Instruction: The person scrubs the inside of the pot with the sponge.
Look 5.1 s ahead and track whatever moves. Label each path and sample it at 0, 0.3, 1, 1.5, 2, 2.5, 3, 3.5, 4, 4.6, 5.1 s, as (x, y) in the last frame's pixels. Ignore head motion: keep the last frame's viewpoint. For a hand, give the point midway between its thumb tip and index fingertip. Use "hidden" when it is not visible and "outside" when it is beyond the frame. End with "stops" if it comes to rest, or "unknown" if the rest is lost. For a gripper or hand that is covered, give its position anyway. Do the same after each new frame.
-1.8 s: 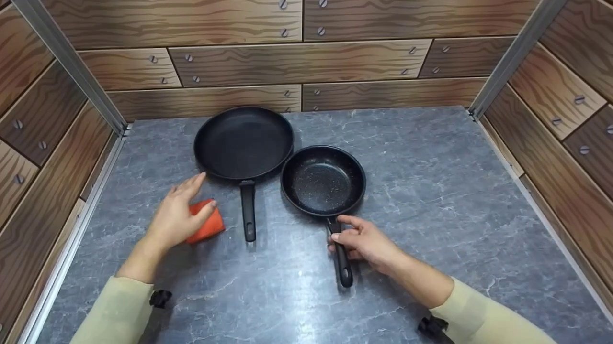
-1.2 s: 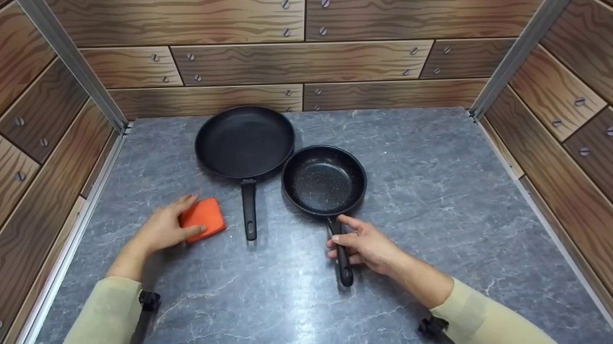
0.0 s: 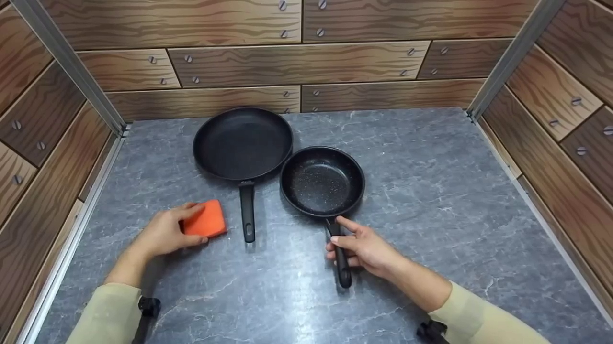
orange sponge: (204, 220) (208, 206) (281, 183) (300, 193) (305, 198) (312, 201) (327, 207) (336, 204) (344, 196) (347, 188) (346, 184)
left hand: (218, 224) (221, 211) (291, 191) (311, 200) (315, 205) (321, 207) (335, 210) (346, 207) (354, 200) (357, 193) (357, 192)

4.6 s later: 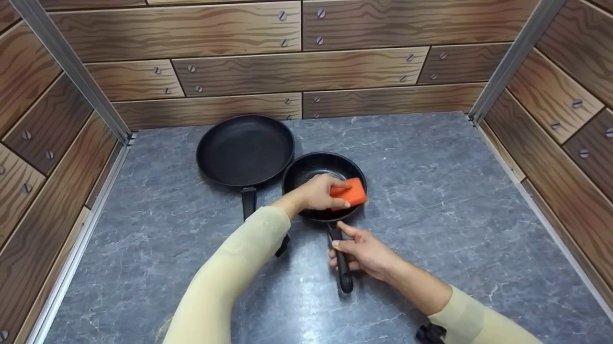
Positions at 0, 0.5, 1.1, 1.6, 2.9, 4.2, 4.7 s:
orange sponge: (349, 193) (348, 190) (347, 186) (346, 181) (328, 169) (304, 171) (302, 173)
left hand: (358, 198) (359, 197) (359, 196) (358, 192) (337, 176) (311, 182) (307, 188)

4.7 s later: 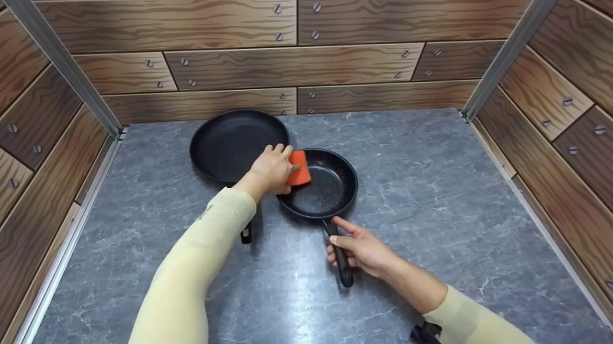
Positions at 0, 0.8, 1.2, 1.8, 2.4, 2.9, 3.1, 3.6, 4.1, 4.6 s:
orange sponge: (297, 168) (291, 176) (289, 186) (290, 196) (293, 202) (300, 204) (302, 205) (306, 206) (311, 206) (314, 206)
left hand: (302, 184) (293, 191) (296, 198) (298, 206) (303, 210) (308, 212) (309, 212) (313, 212) (319, 212) (323, 211)

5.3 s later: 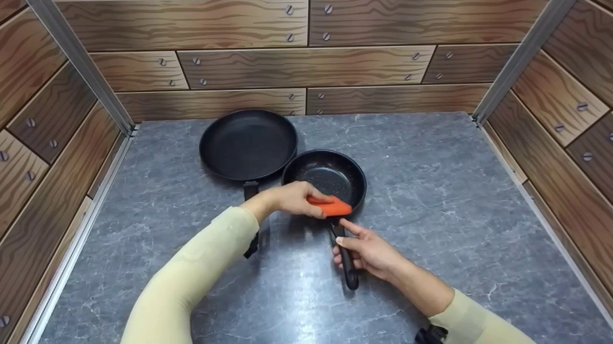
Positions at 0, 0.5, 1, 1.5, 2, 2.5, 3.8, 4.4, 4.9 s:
orange sponge: (331, 206) (344, 201) (348, 192) (346, 184) (336, 180) (324, 174) (315, 188) (318, 195) (324, 199)
left hand: (339, 212) (351, 207) (356, 196) (354, 192) (345, 192) (332, 187) (324, 201) (326, 206) (332, 211)

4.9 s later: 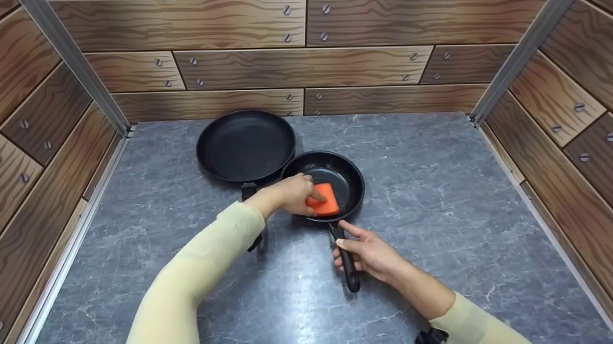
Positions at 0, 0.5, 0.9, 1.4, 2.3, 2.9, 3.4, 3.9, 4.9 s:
orange sponge: (322, 200) (328, 201) (332, 198) (336, 194) (335, 185) (331, 181) (325, 177) (321, 178) (318, 189)
left hand: (330, 212) (338, 212) (341, 209) (344, 204) (344, 196) (340, 192) (333, 189) (329, 189) (325, 201)

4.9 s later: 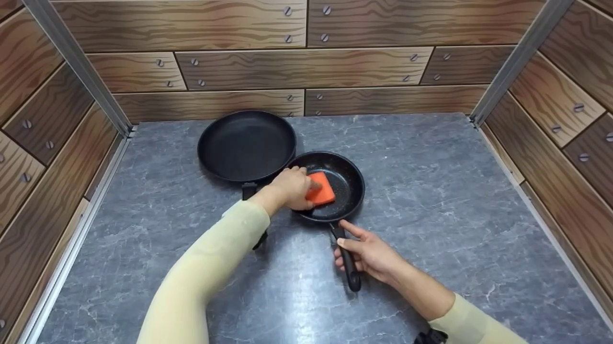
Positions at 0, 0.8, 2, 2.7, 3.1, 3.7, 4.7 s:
orange sponge: (318, 189) (322, 197) (335, 188) (324, 177) (318, 176) (314, 187) (281, 185)
left hand: (326, 201) (331, 209) (343, 198) (329, 190) (324, 191) (321, 199) (292, 198)

